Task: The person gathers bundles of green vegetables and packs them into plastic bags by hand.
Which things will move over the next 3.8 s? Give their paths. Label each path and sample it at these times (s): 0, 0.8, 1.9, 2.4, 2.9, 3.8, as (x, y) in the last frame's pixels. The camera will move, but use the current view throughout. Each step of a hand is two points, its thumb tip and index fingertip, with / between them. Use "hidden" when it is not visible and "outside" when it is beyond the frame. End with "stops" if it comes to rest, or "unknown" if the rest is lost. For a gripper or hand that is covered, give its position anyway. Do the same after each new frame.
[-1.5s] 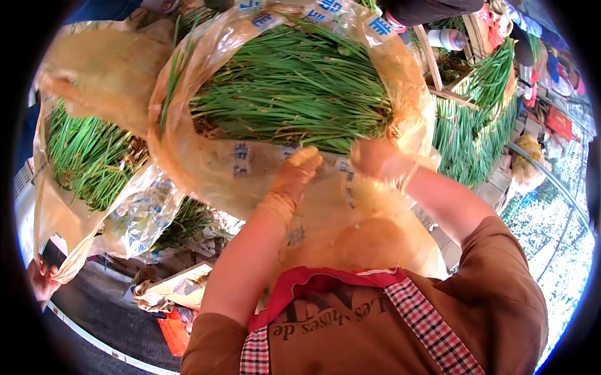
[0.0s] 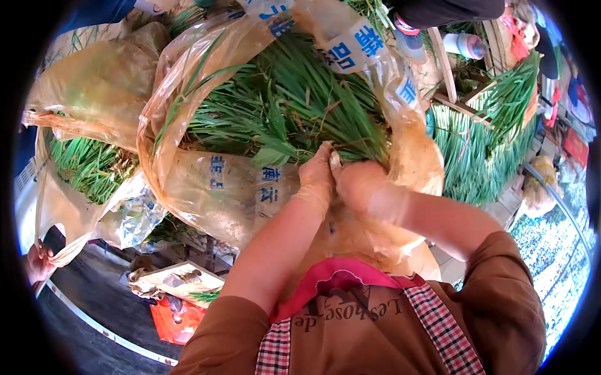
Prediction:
bunch of long green chives: (315, 108) (265, 152) (283, 139) (308, 127) (262, 151) (256, 157)
left hand: (324, 140)/(331, 145) (272, 165)/(301, 149) (255, 176)/(293, 149) (266, 180)/(283, 190) (276, 185)/(302, 162) (250, 162)/(272, 142)
right hand: (340, 179)/(343, 173) (308, 215)/(320, 162) (355, 186)/(350, 158) (374, 176)/(363, 154) (328, 192)/(334, 161) (299, 197)/(314, 148)

